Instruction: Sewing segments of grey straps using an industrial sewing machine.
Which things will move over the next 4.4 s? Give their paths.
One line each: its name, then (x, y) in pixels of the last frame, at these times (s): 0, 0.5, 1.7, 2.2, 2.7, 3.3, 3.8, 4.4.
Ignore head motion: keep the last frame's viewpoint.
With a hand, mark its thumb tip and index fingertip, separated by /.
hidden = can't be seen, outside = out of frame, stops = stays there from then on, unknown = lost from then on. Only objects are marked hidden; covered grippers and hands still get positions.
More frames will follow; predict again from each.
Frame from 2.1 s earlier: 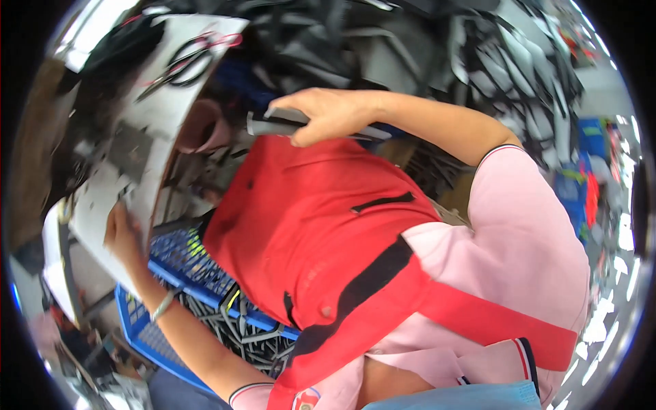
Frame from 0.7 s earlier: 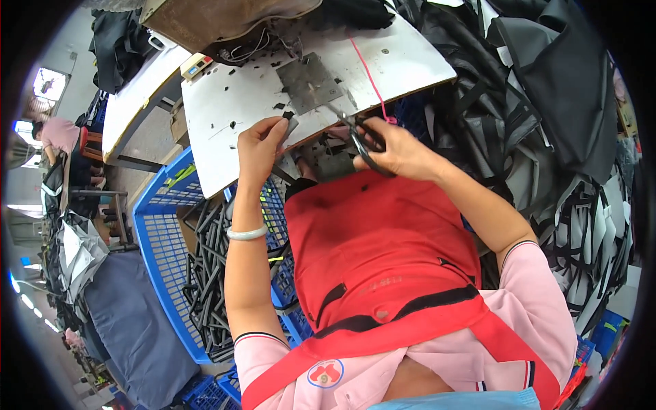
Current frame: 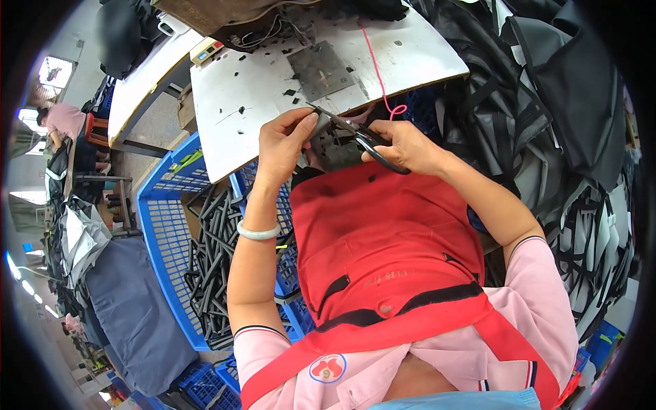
black-handled scissors: (364, 138) (365, 142) (395, 47) (406, 51) stops
long chain of linked grey strap segments: (319, 123) (321, 123) (292, 76) (357, 119) (345, 174) (332, 109) (317, 63) (277, 68)
left hand: (314, 117)/(314, 114) (315, 116)/(316, 112) (307, 53)/(311, 54) (350, 136)/(348, 131) (340, 174)/(344, 179) (331, 109)/(329, 110) (312, 62)/(311, 67) (287, 52)/(289, 57)
right hand: (363, 159)/(370, 147) (363, 163)/(361, 132) (402, 53)/(404, 43) (363, 128)/(355, 133) (383, 186)/(361, 160) (373, 103)/(371, 86) (346, 64)/(344, 47) (343, 50)/(341, 34)

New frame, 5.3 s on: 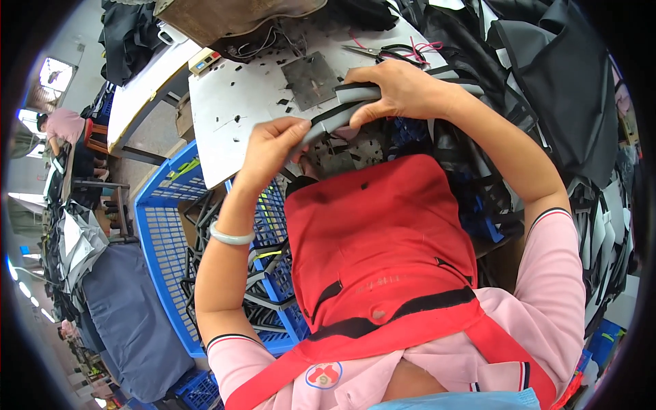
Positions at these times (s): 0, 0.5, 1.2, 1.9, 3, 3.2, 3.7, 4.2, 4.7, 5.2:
long chain of linked grey strap segments: (310, 134) (306, 84) (286, 76) (315, 149) (306, 66) (307, 60) (268, 101) (305, 143) (308, 88) (309, 61)
bundle of grey strap pieces: (390, 90) (385, 58) (376, 40) (376, 96) (377, 37) (380, 34) (379, 49) (379, 99) (387, 54) (388, 36)
left hand: (311, 127)/(316, 131) (303, 80)/(301, 84) (287, 62)/(290, 67) (311, 139)/(315, 141) (301, 68)/(300, 71) (302, 62)/(304, 65) (284, 69)/(284, 70) (308, 129)/(311, 137) (304, 87)/(305, 90) (303, 64)/(305, 68)
right hand: (354, 125)/(355, 84) (345, 83)/(348, 51) (341, 62)/(344, 29) (361, 127)/(347, 93) (356, 64)/(357, 21) (354, 60)/(354, 19) (361, 73)/(359, 37) (362, 126)/(348, 96) (373, 76)/(369, 40) (370, 57)/(369, 17)

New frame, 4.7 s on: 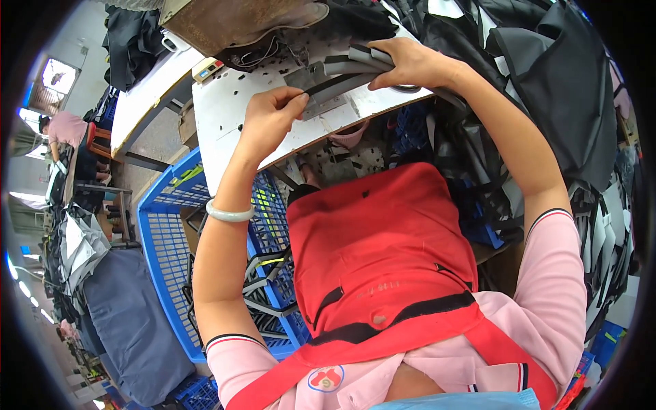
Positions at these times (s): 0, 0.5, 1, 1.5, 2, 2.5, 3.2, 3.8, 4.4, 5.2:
long chain of linked grey strap segments: (311, 97) (311, 71) (303, 135) (305, 153) (309, 104) (298, 82) (303, 163) (313, 157) (309, 97) (274, 109)
bundle of grey strap pieces: (387, 64) (389, 46) (371, 133) (392, 93) (392, 74) (387, 54) (366, 156) (392, 93) (400, 61) (399, 49)
left hand: (306, 97)/(307, 100) (305, 74)/(307, 77) (319, 92)/(313, 95) (307, 137)/(311, 145) (304, 103)/(301, 107) (294, 81)/(293, 86) (330, 109)/(326, 109) (316, 152)/(323, 140) (306, 95)/(307, 99) (294, 73)/(300, 75)
right hand: (374, 86)/(370, 50) (370, 67)/(369, 27) (355, 136)/(340, 124) (381, 114)/(367, 82) (379, 93)/(372, 52) (368, 73)/(365, 32) (343, 169)/(330, 161) (390, 112)/(375, 84) (391, 78)/(382, 49) (385, 64)/(382, 51)

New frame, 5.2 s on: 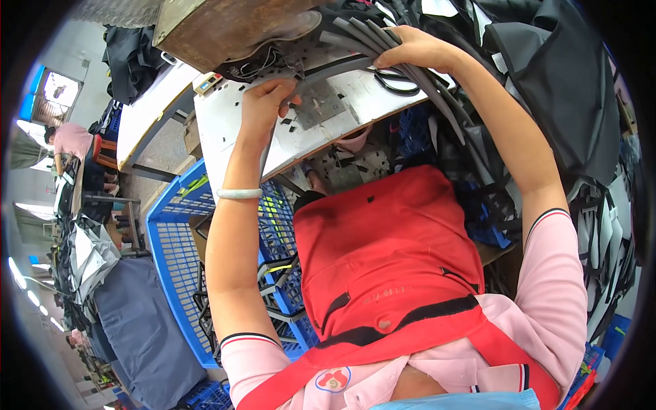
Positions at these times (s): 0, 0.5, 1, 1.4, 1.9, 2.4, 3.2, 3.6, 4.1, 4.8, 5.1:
long chain of linked grey strap segments: (275, 118) (268, 122) (287, 121) (342, 241) (351, 215) (320, 242) (328, 149) (313, 106) (303, 88) (290, 102) (313, 105)
bundle of grey strap pieces: (395, 51) (482, 225) hidden hidden hidden hidden hidden hidden hidden hidden hidden
left hand: (292, 81)/(298, 83) (261, 120)/(262, 116) (297, 133)/(297, 129) (393, 204)/(397, 203) (354, 209)/(354, 207) (381, 222)/(380, 220) (325, 155)/(317, 149) (309, 107)/(309, 112) (299, 89)/(300, 94) (285, 97)/(289, 102) (313, 108)/(314, 113)
right hand: (382, 67)/(379, 54) (475, 239)/(464, 213) (432, 232)/(426, 214) (359, 235)/(355, 234) (378, 203)/(371, 197) (417, 227)/(405, 215) (367, 144)/(365, 127) (351, 105)/(351, 89) (339, 89)/(333, 69) (335, 100)/(340, 95) (319, 101)/(325, 103)

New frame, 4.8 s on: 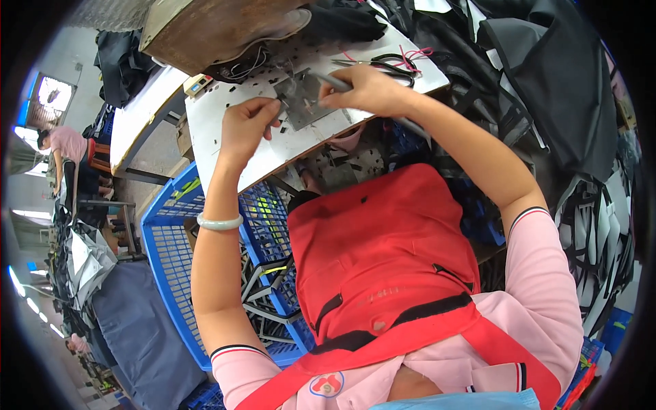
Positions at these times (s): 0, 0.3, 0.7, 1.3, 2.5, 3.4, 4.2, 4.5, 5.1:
long chain of linked grey strap segments: (279, 106) (302, 109) (292, 87) (274, 132) (306, 125) (289, 78) (298, 166) (304, 113) (295, 84)
bundle of grey strap pieces: (359, 94) (352, 104) (342, 98) (343, 105) (372, 89) (363, 54) (374, 115) (375, 83) (368, 58)
left hand: (274, 101)/(278, 105) (302, 112)/(304, 116) (294, 91)/(296, 94) (284, 91)/(289, 93) (304, 129)/(303, 129) (284, 80)/(289, 82) (301, 156)/(305, 167) (299, 115)/(297, 118) (289, 85)/(291, 89)
right hand: (325, 103)/(330, 97) (308, 105)/(314, 106) (300, 85)/(302, 88) (310, 83)/(310, 87) (345, 124)/(342, 93) (331, 76)/(326, 47) (349, 140)/(338, 114) (357, 104)/(350, 77) (347, 79)/(338, 49)

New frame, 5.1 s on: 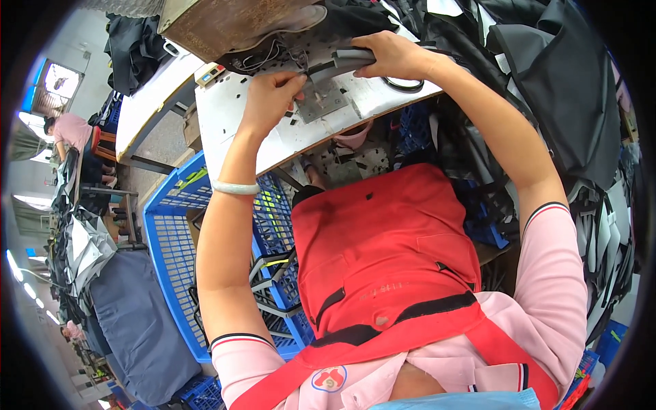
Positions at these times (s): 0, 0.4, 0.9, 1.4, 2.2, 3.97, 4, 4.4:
long chain of linked grey strap segments: (309, 77) (291, 133) (311, 152) (310, 107) (291, 83) (304, 99) (303, 98) (296, 85)
bundle of grey strap pieces: (381, 56) (382, 96) (389, 101) (395, 67) (390, 47) (393, 55) (392, 54) (391, 40)
left hand: (304, 78)/(304, 82) (306, 95)/(302, 95) (317, 140)/(323, 148) (306, 103)/(311, 109) (297, 77)/(302, 79) (300, 97)/(299, 101) (299, 95)/(298, 100) (292, 83)/(293, 88)
right hand: (360, 75)/(353, 45) (358, 112)/(351, 95) (372, 120)/(361, 97) (380, 90)/(372, 53) (369, 64)/(364, 32) (374, 70)/(374, 55) (373, 69)/(374, 54) (367, 57)/(368, 43)

